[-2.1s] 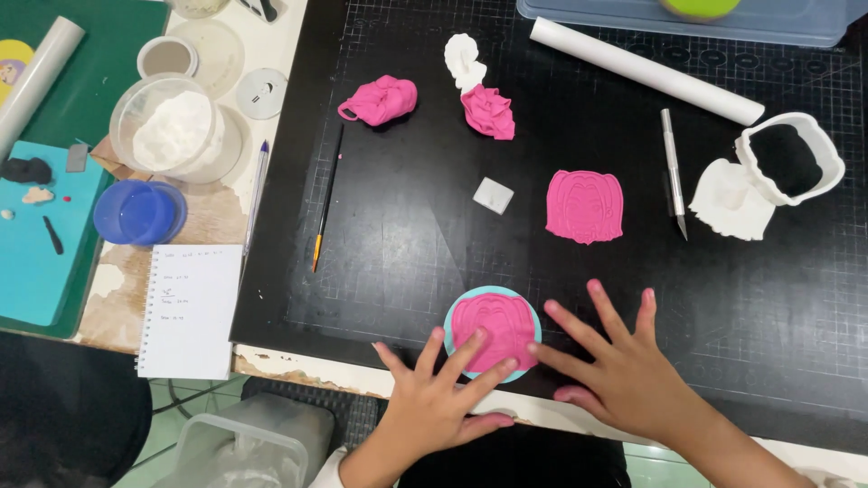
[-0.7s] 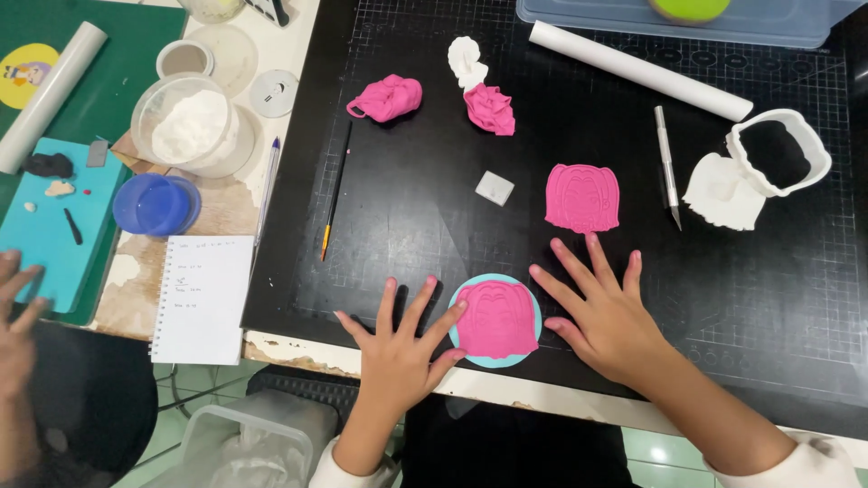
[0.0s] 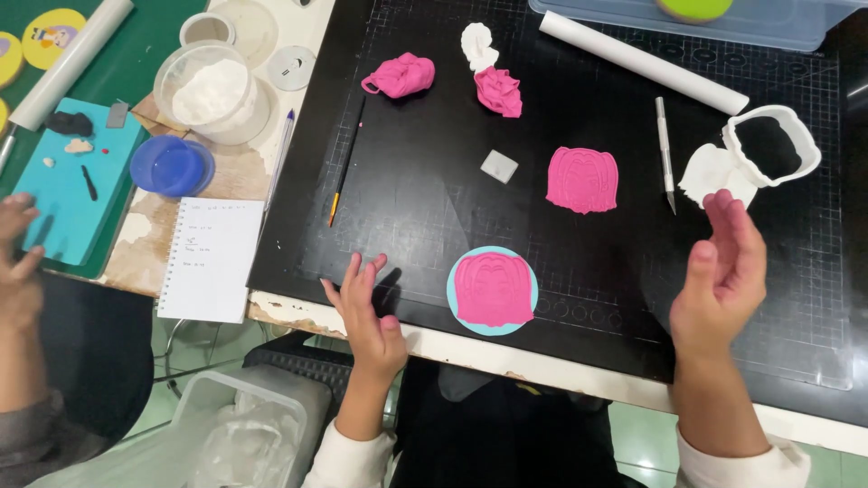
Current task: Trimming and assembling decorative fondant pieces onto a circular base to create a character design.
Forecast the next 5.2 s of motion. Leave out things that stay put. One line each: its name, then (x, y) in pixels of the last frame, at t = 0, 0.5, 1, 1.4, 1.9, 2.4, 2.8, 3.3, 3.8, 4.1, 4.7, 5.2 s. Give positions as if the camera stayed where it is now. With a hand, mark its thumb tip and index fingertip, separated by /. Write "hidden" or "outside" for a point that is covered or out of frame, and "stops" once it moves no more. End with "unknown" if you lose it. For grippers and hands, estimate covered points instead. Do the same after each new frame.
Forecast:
round blue cookie base with pink fondant face: (492, 290) (492, 290) (492, 290) (492, 290) (513, 242) (509, 231) (521, 241) (522, 243) (525, 248) stops
left hand: (387, 317)/(371, 265) (385, 314)/(372, 265) (398, 324)/(376, 273) (427, 310)/(420, 271) (480, 278)/(466, 229) (423, 238)/(459, 199) (434, 245)/(496, 209) (434, 248)/(494, 210) (433, 254)/(492, 214) (432, 256)/(491, 214) (437, 272)/(477, 221) (436, 283)/(471, 224)
right hand: (707, 246)/(736, 208) (678, 239)/(695, 210) (682, 237)/(679, 219) (592, 295)/(595, 252) (588, 276)/(592, 232) (591, 317)/(601, 248) (530, 352)/(567, 288) (528, 353)/(576, 290) (532, 354)/(578, 295) (537, 352)/(598, 292) (515, 344)/(581, 289) (536, 344)/(586, 287)

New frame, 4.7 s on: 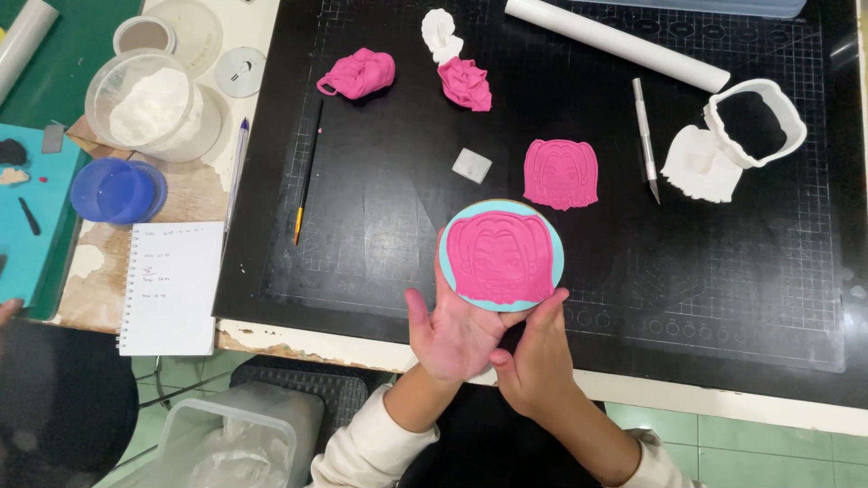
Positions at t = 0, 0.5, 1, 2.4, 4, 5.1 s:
round blue cookie base with pink fondant face: (500, 255) (500, 260) (502, 265) (479, 246) (475, 253) (487, 261)
silver craft knife: (646, 138) (646, 138) (646, 138) (646, 138) (752, 359) (586, 358)
left hand: (408, 287)/(448, 227) (407, 300)/(442, 232) (410, 317)/(439, 240) (455, 384)/(476, 347) (31, 243)/(86, 203) (404, 343)/(442, 399)
right hand: (498, 354)/(561, 292) (519, 353)/(567, 290) (536, 351)/(571, 303) (571, 352)/(577, 293) (697, 325)/(759, 335) (560, 339)/(572, 349)

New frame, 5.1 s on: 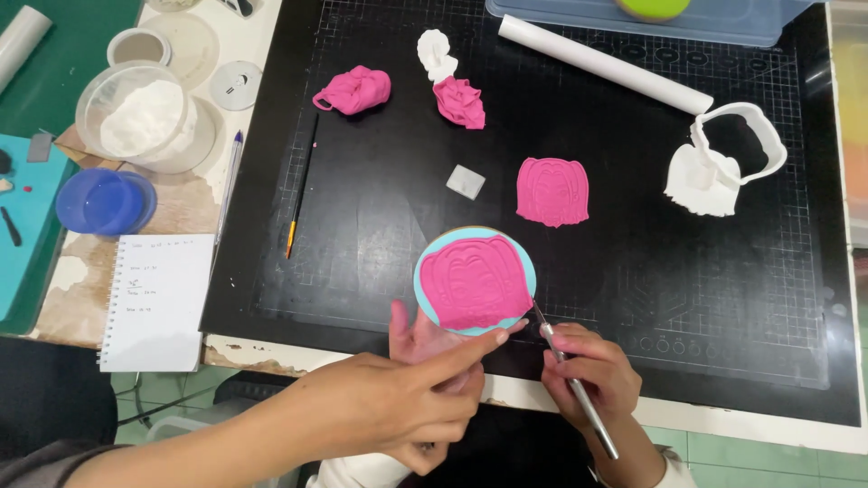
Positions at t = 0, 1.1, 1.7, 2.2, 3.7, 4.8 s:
left hand: (392, 363)/(429, 419) (400, 328)/(454, 408) (380, 304)/(453, 410) (312, 324)/(371, 310) (404, 290)/(462, 255) (401, 290)/(460, 255)

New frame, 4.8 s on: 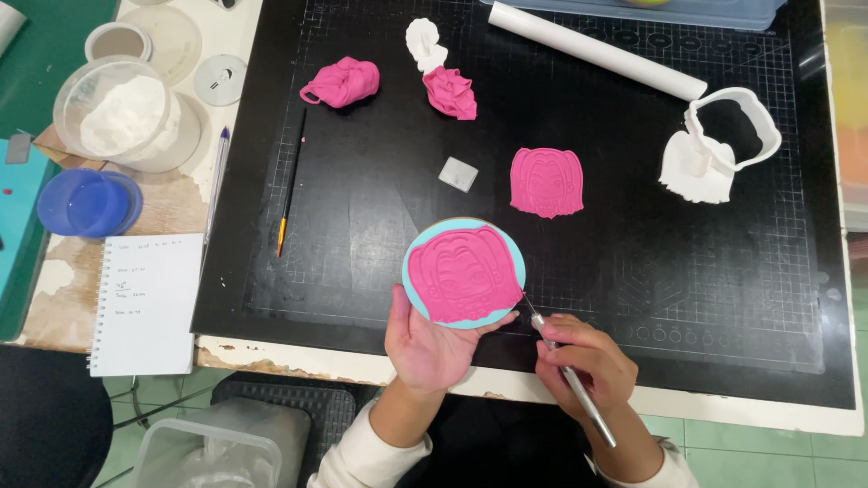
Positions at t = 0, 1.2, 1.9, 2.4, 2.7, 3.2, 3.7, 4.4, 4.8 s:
round blue cookie base with pink fondant face: (464, 272) (455, 311) (443, 307) stops
silver craft knife: (567, 370) (616, 342) (531, 340) (520, 341) (516, 341) (571, 377) (572, 436) (629, 366) (630, 341)
left hand: (396, 286)/(455, 249) (417, 351)/(396, 299) (456, 368)/(387, 298) (470, 362)/(405, 297) (470, 361)/(409, 297) (488, 393)/(447, 341) (516, 438)/(511, 429) (415, 428)/(399, 415) (422, 393)/(383, 383)
right hand: (539, 348)/(548, 354) (584, 319)/(592, 314) (500, 333)/(522, 340) (491, 329)/(513, 346) (494, 327)/(510, 346) (534, 370)/(558, 383) (551, 439)/(553, 448) (591, 342)/(576, 335) (582, 336)/(600, 326)

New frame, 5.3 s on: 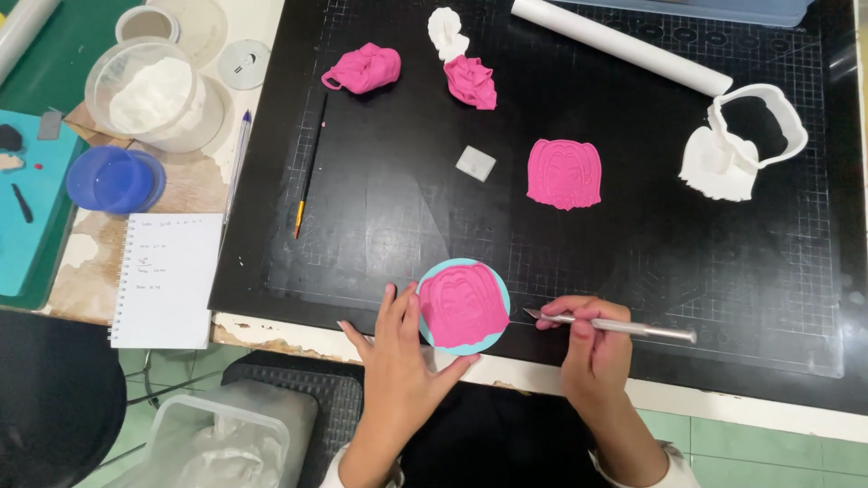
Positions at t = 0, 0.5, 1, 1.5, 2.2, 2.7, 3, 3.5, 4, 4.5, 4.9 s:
silver craft knife: (610, 325) (597, 339) (593, 346) (587, 348) (548, 405) (643, 348) (609, 391) (614, 387) (557, 375) stops
left hand: (477, 358)/(416, 290) (484, 361)/(417, 294) (482, 357)/(408, 294) (486, 358)/(415, 293) (487, 361)/(422, 300) (482, 374)/(421, 307) (516, 401)/(510, 392) (439, 414)/(439, 438) (464, 370)/(411, 366) (462, 361)/(416, 360) (462, 361)/(415, 363)
right hand: (581, 319)/(580, 315) (564, 331)/(569, 326) (558, 335)/(563, 332) (552, 340)/(553, 331) (516, 380)/(527, 371) (618, 350)/(619, 341) (587, 397)/(584, 386) (601, 383)/(580, 365) (540, 374)/(540, 367) (534, 376)/(535, 369) (534, 378)/(534, 369)

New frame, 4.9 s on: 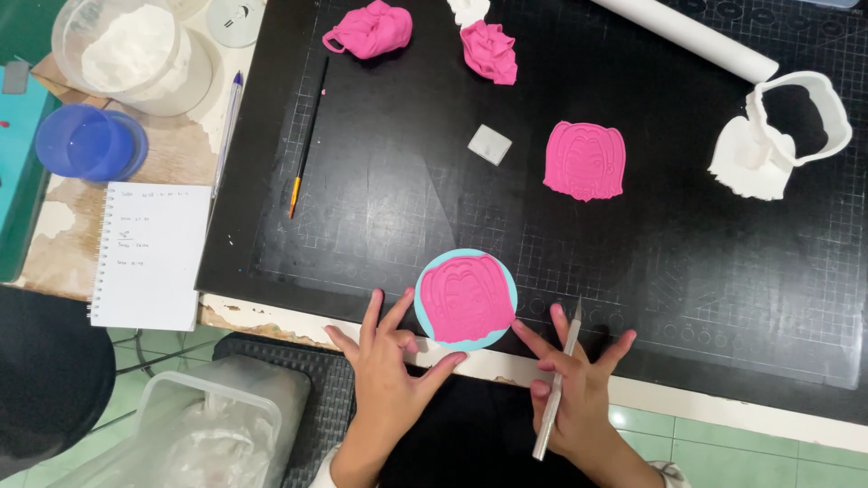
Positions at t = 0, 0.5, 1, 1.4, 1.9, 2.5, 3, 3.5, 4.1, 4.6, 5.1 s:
right hand: (539, 383)/(540, 372) (537, 382)/(536, 368) (541, 382)/(527, 339) (540, 376)/(529, 348) (539, 382)/(526, 343) (524, 384)/(518, 354) (537, 378)/(533, 353) (535, 382)/(532, 355) (541, 385)/(536, 357) (531, 380)/(523, 347) (533, 385)/(523, 340)

